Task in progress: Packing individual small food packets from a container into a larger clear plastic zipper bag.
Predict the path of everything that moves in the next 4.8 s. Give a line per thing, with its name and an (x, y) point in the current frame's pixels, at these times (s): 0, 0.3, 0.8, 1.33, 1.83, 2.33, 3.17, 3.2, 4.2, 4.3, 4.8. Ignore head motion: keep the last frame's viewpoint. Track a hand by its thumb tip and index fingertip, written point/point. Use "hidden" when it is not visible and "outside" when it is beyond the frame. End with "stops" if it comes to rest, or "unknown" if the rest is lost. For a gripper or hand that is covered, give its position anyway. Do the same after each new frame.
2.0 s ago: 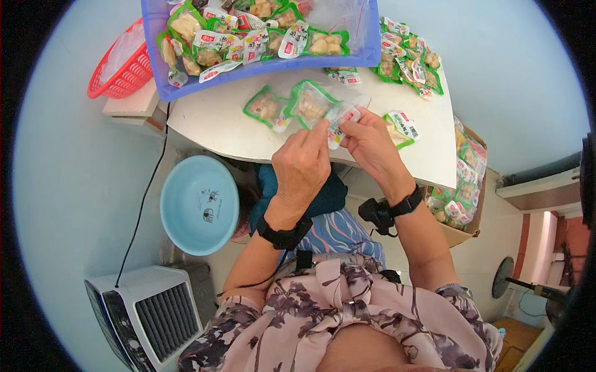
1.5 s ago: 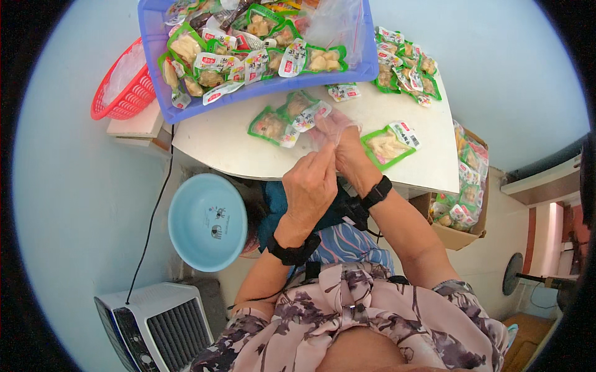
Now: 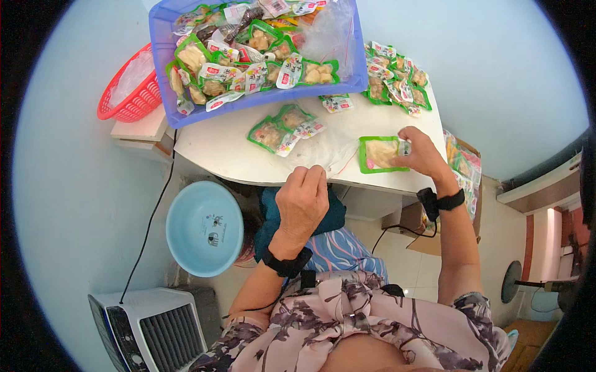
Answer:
clear plastic zipper bag: (305, 139) (306, 140) (302, 137) (299, 137) stops
green packet of pale food: (385, 154) (394, 165) (337, 170) (284, 135) (271, 136) stops
clear packet with dark drumstick: (250, 19) (250, 19) (250, 19) (250, 19) (250, 19) (250, 19) (250, 19) (250, 19) (358, 77) (387, 136) (358, 183)
left hand: (320, 172)/(319, 170) (321, 168)/(319, 167) (322, 165)/(319, 160) (322, 167)/(318, 163) (321, 169)/(316, 164) (320, 171)/(315, 167) (316, 179)/(310, 173) (316, 179)/(310, 173) (311, 173)/(309, 170) (312, 173)/(310, 170) (309, 165)/(307, 159)
right hand: (395, 160)/(404, 140) (405, 165)/(412, 155) (362, 165)/(354, 152) (317, 144)/(305, 129) (295, 139)/(297, 135) (296, 137)/(300, 137) (312, 52)/(309, 46) (307, 41)/(304, 30) (395, 70)/(390, 72) (415, 131)/(413, 130) (384, 182)/(379, 180)

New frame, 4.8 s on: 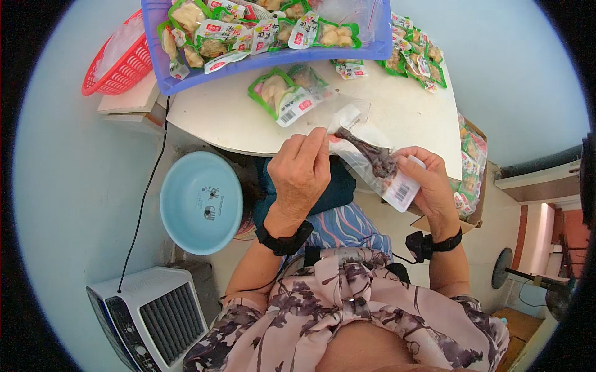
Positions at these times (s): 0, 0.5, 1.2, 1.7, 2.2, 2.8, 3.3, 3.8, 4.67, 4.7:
clear plastic zipper bag: (309, 106) (312, 106) (309, 104) (312, 108) (315, 106) (326, 178) (316, 174) (321, 187) (340, 208) (340, 210)
green snack packet: (310, 82) (310, 82) hidden hidden hidden (358, 219) (340, 199) (347, 215) hidden hidden
clear packet with dark drumstick: (374, 158) (337, 124) (306, 84) (315, 87) (315, 87) (334, 171) (326, 158) (333, 180) (337, 199) (337, 200)
left hand: (322, 136)/(320, 129) (324, 141)/(324, 132) (328, 152)/(332, 139) (312, 174)/(310, 146) (307, 151)/(319, 134) (240, 130)/(267, 128) (258, 130)/(272, 129) (295, 164)/(287, 137) (324, 189)/(320, 186) (320, 191)/(315, 187)
right hand: (402, 160)/(395, 156) (363, 140)/(350, 121) (335, 95)/(328, 90) (360, 132)/(352, 126) (372, 131)/(364, 107) (373, 108)/(366, 112) (349, 114)/(345, 121) (354, 145)/(350, 146) (351, 183)/(349, 181) (351, 184)/(349, 183)

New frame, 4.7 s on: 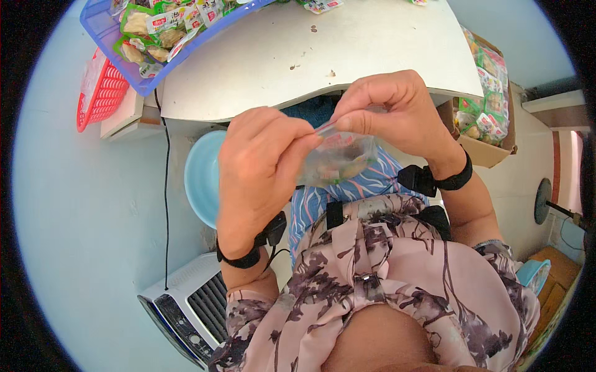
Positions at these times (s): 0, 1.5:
clear plastic zipper bag: (335, 153) (344, 166)
left hand: (307, 137)/(299, 134) (324, 159)/(315, 156)
right hand: (341, 121)/(340, 120) (358, 189)/(342, 165)

